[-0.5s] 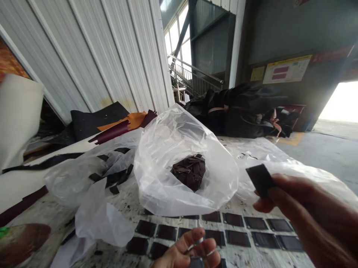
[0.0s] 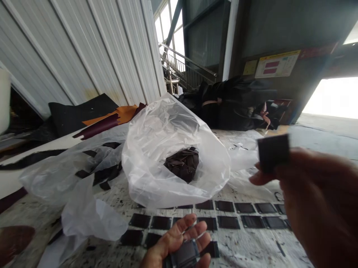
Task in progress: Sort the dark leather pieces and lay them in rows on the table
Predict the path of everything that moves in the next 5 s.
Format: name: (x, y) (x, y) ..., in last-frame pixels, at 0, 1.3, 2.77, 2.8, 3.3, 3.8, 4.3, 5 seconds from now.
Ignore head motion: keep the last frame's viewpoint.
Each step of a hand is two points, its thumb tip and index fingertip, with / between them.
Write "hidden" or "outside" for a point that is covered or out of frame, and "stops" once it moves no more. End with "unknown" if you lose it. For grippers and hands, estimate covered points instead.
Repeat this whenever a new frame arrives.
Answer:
dark leather piece: (274, 153) (254, 250) (237, 245) (237, 246) (235, 245) (233, 241) stops
dark leather piece: hidden hidden hidden hidden hidden hidden outside (272, 245)
right hand: (264, 165)/(264, 155) (263, 251)/(257, 253) (244, 235)/(243, 247) (244, 235)/(243, 247) (249, 242)/(242, 243) (246, 240)/(242, 242) outside (278, 253)/(266, 242)

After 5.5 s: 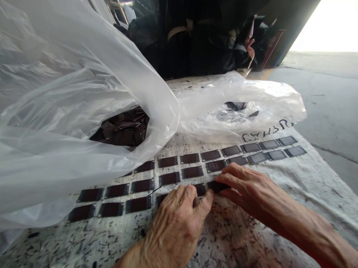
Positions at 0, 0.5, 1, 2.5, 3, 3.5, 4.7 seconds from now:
dark leather piece: (218, 185) (217, 185) hidden (226, 179) (226, 179) hidden hidden
dark leather piece: hidden hidden (188, 231) (240, 179) stops
left hand: (193, 208)/(213, 190) (199, 206)/(213, 192) (191, 190)/(212, 192) (214, 194)/(235, 180) (221, 192)/(236, 184) (231, 185)/(240, 175) (250, 193)/(258, 175)
right hand: (222, 189)/(213, 184) (224, 179)/(225, 186) (204, 233)/(192, 219) (246, 171)/(248, 181) (255, 168)/(256, 171) (230, 218)/(225, 190) (266, 165)/(263, 163)

